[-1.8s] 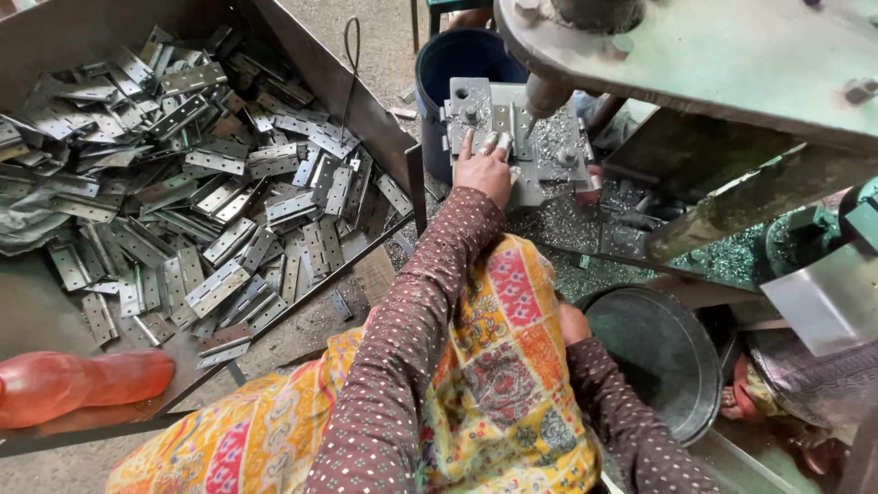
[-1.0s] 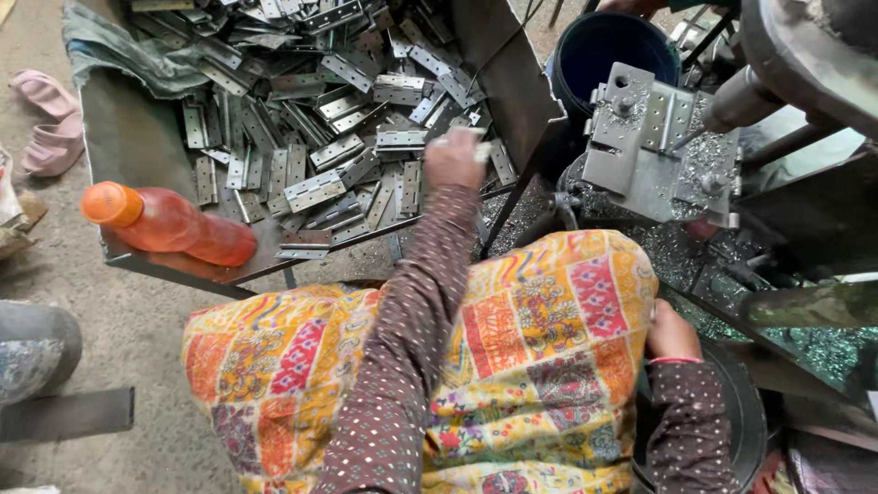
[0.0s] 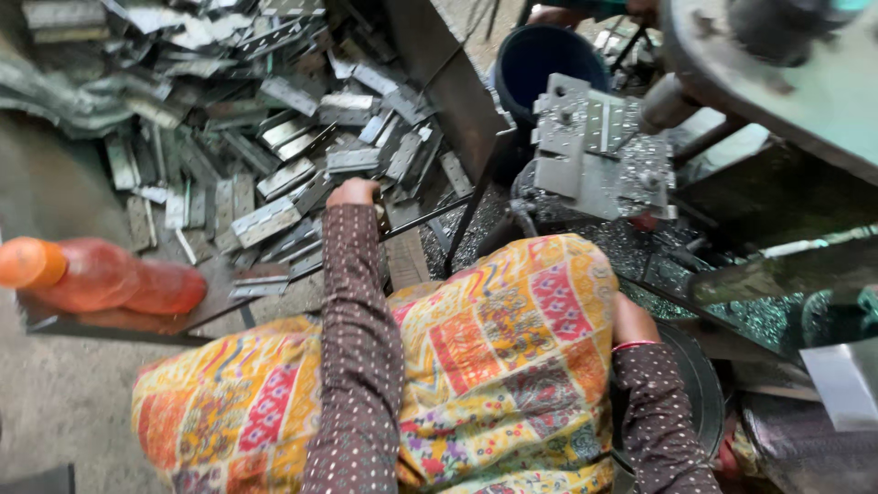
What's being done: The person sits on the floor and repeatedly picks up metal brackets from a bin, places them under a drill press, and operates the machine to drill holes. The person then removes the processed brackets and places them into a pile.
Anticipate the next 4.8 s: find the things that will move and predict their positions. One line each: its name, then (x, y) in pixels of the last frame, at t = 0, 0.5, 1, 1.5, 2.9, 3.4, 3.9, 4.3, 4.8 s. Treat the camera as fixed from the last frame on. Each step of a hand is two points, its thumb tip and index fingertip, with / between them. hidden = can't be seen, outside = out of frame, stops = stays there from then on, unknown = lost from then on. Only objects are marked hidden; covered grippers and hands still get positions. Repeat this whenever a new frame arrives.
steel hinge with holes: (376, 209) (555, 167) (585, 175) (586, 171) (591, 128) (587, 198) (607, 171) (562, 178) (590, 187)
left hand: (375, 191)/(376, 185) (579, 192)/(585, 189) (572, 202)/(562, 207) (574, 199)/(563, 205) (582, 169)/(569, 176) (569, 227)/(585, 199) (610, 169)/(609, 158) (571, 179)/(554, 157) (573, 208)/(563, 214)
right hand: (602, 295)/(604, 300) (599, 306)/(601, 310) (597, 309)/(598, 310) (580, 312)/(582, 312) (565, 327)/(568, 327) (595, 308)/(604, 308) (596, 305)/(601, 307) stops

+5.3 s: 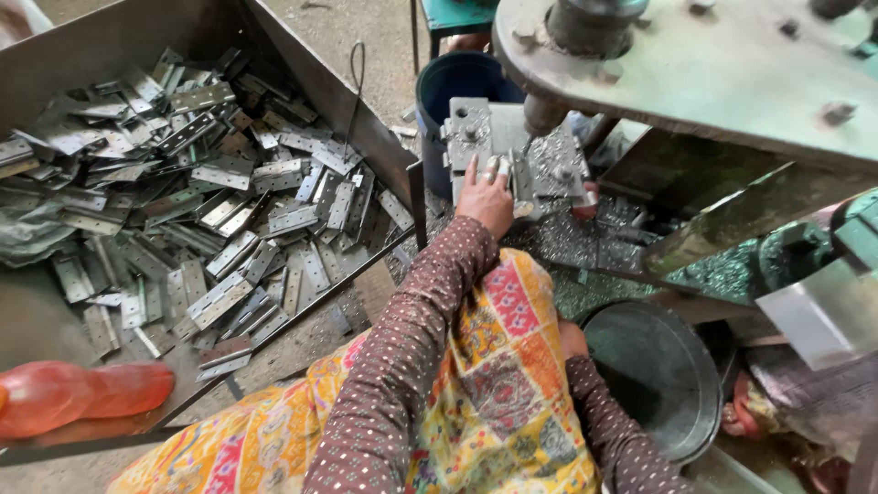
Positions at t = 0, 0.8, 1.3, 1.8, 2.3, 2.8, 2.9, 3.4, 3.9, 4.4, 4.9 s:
steel hinge with holes: (514, 176) (512, 153) (511, 139) (506, 129) stops
steel hinge with holes: (340, 204) (340, 204) (340, 204) (340, 204) (339, 193) (335, 187) (342, 183) (515, 198) (514, 179) stops
left hand: (505, 196)/(498, 203) (502, 185)/(497, 195) (507, 186)/(498, 196) (464, 190)/(462, 176) (339, 219)/(323, 203) (335, 196)/(335, 189) (343, 183)/(344, 174) (500, 215)/(519, 198) (496, 201)/(495, 197) (499, 201)/(500, 194) (502, 198)/(498, 204)
right hand: (544, 316)/(546, 317) (556, 306)/(565, 307) (556, 305)/(565, 308) (552, 305)/(556, 303) (555, 291)/(560, 288) (551, 299)/(560, 292) (551, 296)/(558, 296) (558, 298)/(561, 300) (559, 301)/(561, 304) (558, 295)/(551, 310) (548, 310)/(550, 309)

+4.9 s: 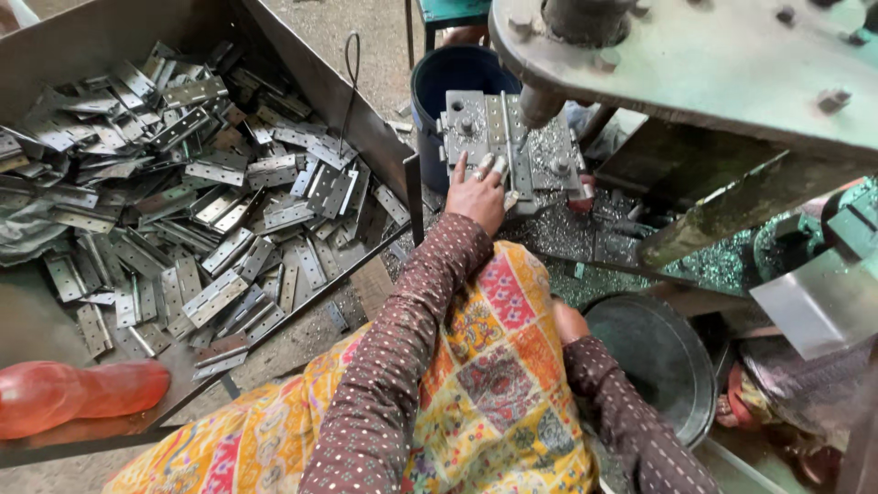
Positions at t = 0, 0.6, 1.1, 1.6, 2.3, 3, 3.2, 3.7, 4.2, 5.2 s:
steel hinge with holes: (512, 170) (510, 155) (505, 141) (507, 130) (509, 185) (512, 182) (516, 187) (507, 164) (502, 174) (508, 174)
left hand: (499, 193)/(495, 199) (501, 190)/(491, 198) (501, 181)/(494, 191) (500, 167)/(494, 176) (507, 211)/(511, 199) (508, 209)/(510, 180) (510, 214)/(513, 201) (498, 157)/(494, 152) (478, 171)/(485, 146) (504, 198)/(498, 169)
right hand: (544, 306)/(546, 305) (554, 293)/(554, 303) (545, 298)/(546, 303) (546, 308)/(545, 314) (555, 295)/(557, 294) (557, 294)/(557, 294) (556, 295)/(557, 295) (553, 294)/(556, 296) stops

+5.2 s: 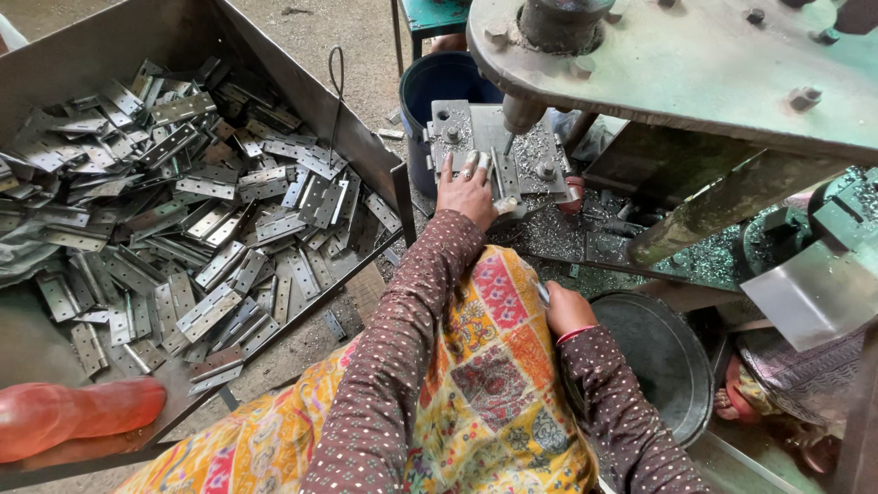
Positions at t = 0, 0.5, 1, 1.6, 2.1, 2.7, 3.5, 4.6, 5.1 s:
steel hinge with holes: (499, 177) (496, 173) (497, 166) (495, 148) (496, 138) (487, 129) stops
steel hinge with holes: (321, 202) (321, 202) (321, 202) (321, 202) (321, 202) (321, 202) (318, 212) (495, 178) (495, 180)
left hand: (496, 200)/(489, 173) (489, 198)/(482, 199) (490, 195)/(484, 199) (492, 180)/(483, 185) (492, 185)/(486, 195) (382, 196)/(363, 183) (319, 215)/(311, 203) (486, 204)/(484, 190) (486, 208)/(480, 205)

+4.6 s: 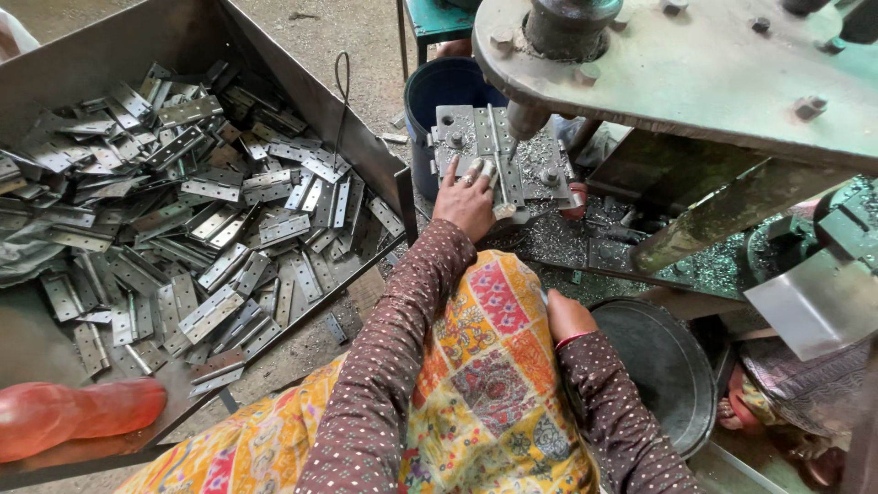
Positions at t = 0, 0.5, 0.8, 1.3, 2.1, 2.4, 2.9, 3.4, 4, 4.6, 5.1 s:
steel hinge with holes: (491, 130) (490, 132) (495, 126) (492, 112) hidden hidden hidden hidden hidden hidden hidden
steel hinge with holes: (499, 180) (500, 182) (503, 177) (501, 161) (500, 150) (497, 134) (512, 194) (520, 187) (487, 181) (503, 179) (502, 168)
left hand: (490, 206)/(488, 192) (491, 210)/(484, 207) (490, 199)/(490, 197) (489, 188)/(488, 190) (493, 188)/(488, 195) (491, 173)/(489, 179) (498, 219)/(504, 202) (507, 186)/(506, 175) (490, 216)/(476, 194) (501, 207)/(489, 212) (490, 192)/(489, 199)
right hand: (550, 305)/(553, 308) (548, 301)/(550, 308) (535, 320)/(541, 313) (538, 317)/(545, 321) (546, 308)/(552, 309) (537, 319)/(543, 310) (540, 294)/(557, 290) (548, 297)/(558, 297) (543, 298)/(557, 295) (540, 317)/(546, 317) (546, 309)/(554, 309)

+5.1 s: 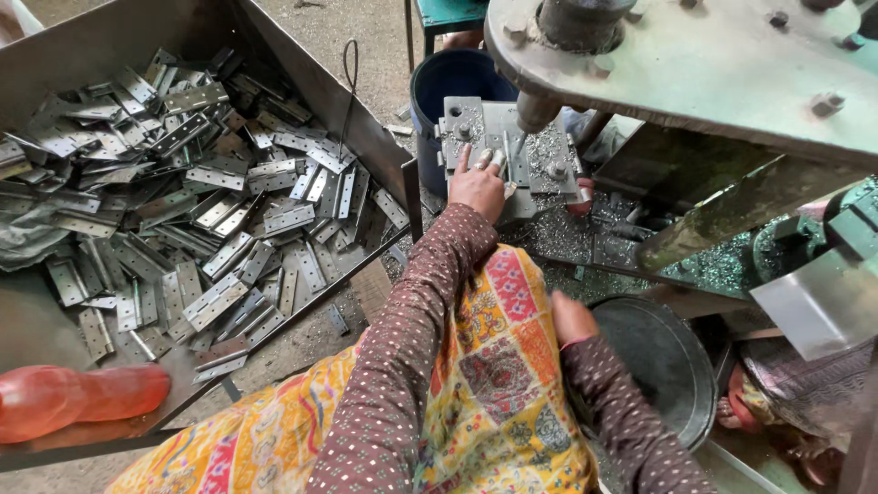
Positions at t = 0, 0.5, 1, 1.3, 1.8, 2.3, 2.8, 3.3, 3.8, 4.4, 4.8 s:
steel hinge with holes: (509, 159) (510, 155) (510, 147) (509, 139) (504, 126) (501, 127) (501, 127) (501, 127) (501, 127) (504, 111) (502, 109)
steel hinge with holes: (344, 192) (344, 192) (344, 192) (344, 192) (344, 192) (344, 192) (335, 187) (496, 184) (508, 176) (512, 159) (510, 159)
left hand: (496, 184)/(495, 191) (497, 189)/(494, 195) (499, 184)/(494, 190) (501, 184)/(493, 194) (501, 170)/(499, 173) (339, 213)/(324, 183) (332, 185)/(331, 184) (497, 199)/(508, 187) (495, 199)/(491, 200) (496, 192)/(493, 194) (499, 185)/(496, 188)
right hand: (549, 302)/(556, 303) (550, 292)/(554, 304) (554, 308)/(563, 302) (535, 321)/(539, 321) (536, 314)/(540, 314) (539, 298)/(550, 290) (548, 302)/(558, 290) (554, 300)/(560, 298) (555, 300)/(558, 301) (556, 306)/(564, 307) (542, 308)/(547, 313)

